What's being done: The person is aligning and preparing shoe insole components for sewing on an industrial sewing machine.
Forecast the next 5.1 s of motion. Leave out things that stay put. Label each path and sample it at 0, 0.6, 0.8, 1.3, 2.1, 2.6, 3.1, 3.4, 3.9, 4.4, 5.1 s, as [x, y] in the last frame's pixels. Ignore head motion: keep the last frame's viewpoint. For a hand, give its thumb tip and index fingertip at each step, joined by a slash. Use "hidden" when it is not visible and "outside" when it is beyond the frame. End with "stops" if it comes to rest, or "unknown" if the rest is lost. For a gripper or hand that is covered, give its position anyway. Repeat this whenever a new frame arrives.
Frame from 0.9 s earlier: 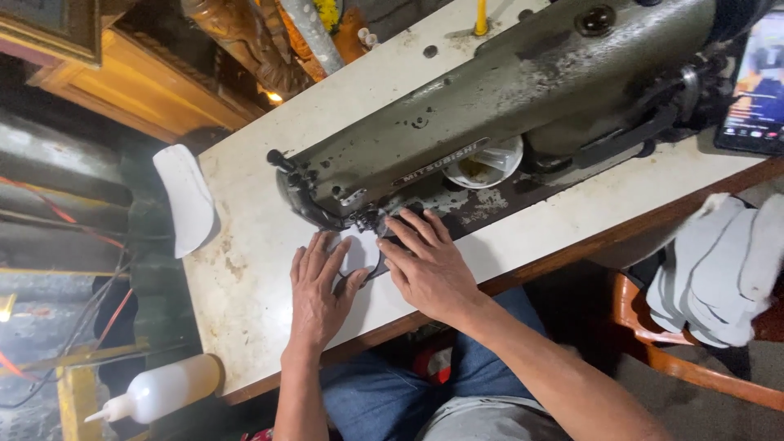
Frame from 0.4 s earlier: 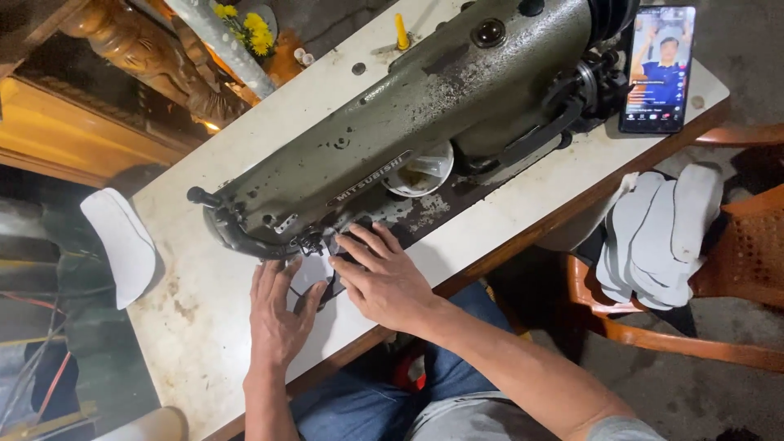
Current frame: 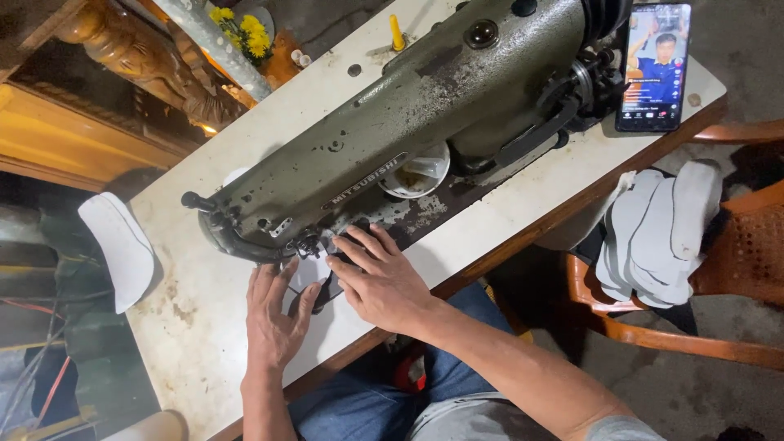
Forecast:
white shoe insole: [307, 267] [304, 267] [304, 267] [276, 262] [244, 298] [261, 309] [284, 311] [303, 290] [319, 297] [324, 301] [322, 292]
left hand: [317, 287]/[297, 260] [315, 280]/[297, 260] [313, 280]/[297, 259] [310, 289]/[302, 265] [318, 298]/[306, 278] [321, 301]/[306, 278] [338, 319]/[320, 291] [317, 333]/[302, 307] [361, 361]/[338, 330] [363, 363]/[342, 333] [356, 353]/[335, 325]

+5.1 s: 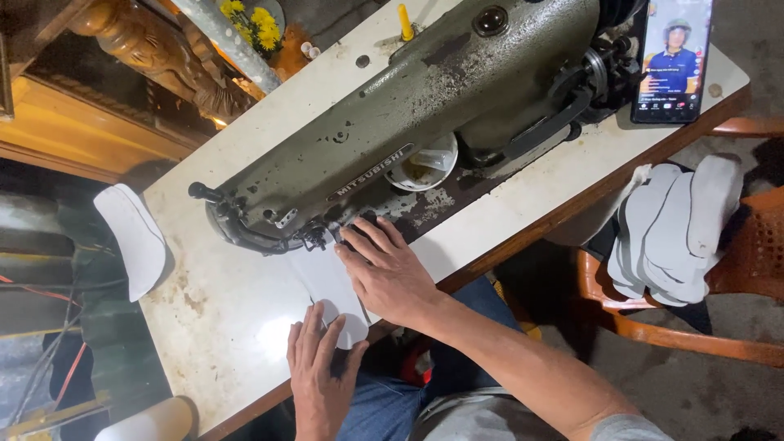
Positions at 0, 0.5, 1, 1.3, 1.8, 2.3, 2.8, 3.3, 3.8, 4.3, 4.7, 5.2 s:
white shoe insole: [331, 285] [328, 281] [324, 278] [325, 271] [328, 271] [322, 271] [320, 270] [320, 267] [325, 255] [319, 249] [309, 251] [265, 225]
left hand: [364, 347]/[343, 318] [355, 336]/[332, 306] [352, 331]/[331, 302] [351, 326]/[330, 297] [349, 316]/[328, 289] [345, 308]/[325, 284] [342, 299]/[322, 276] [339, 287]/[317, 267] [336, 281]/[317, 257] [326, 277]/[296, 275] [298, 283]/[310, 267] [292, 273]/[292, 270]
right hand: [350, 272]/[339, 248] [349, 273]/[336, 249] [350, 273]/[338, 250] [352, 272]/[340, 251] [353, 275]/[338, 252] [350, 276]/[337, 252] [350, 277]/[337, 253] [348, 272]/[334, 255] [417, 328]/[399, 313] [656, 250]/[654, 243] [666, 234]/[682, 239] [655, 254]/[662, 250]

